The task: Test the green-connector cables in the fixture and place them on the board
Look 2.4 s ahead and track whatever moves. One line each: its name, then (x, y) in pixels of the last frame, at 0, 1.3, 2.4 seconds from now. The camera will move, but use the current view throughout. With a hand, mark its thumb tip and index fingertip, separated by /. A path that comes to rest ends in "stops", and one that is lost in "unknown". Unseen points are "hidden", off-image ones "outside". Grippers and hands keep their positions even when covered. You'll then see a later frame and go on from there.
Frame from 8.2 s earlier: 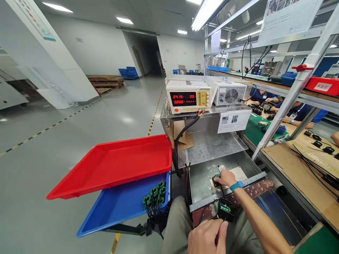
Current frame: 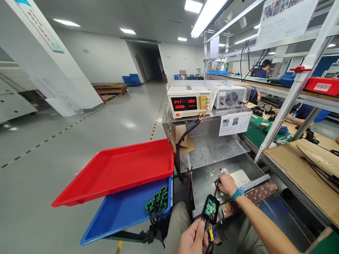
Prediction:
black cable with green connector and module: (211, 208) (238, 217) (240, 226)
left hand: (203, 220)/(207, 235) (214, 216)/(215, 225) (201, 241)/(203, 245)
right hand: (218, 183)/(220, 181) (222, 231)/(220, 232) (214, 237)/(216, 249)

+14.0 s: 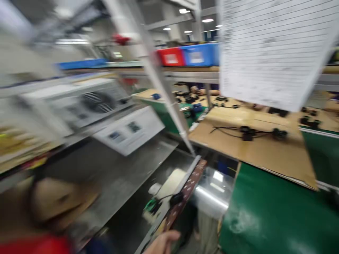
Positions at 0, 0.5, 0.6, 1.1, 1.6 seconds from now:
black cable with green connector and module: (176, 199) (176, 199) (176, 199) (168, 234) (174, 230)

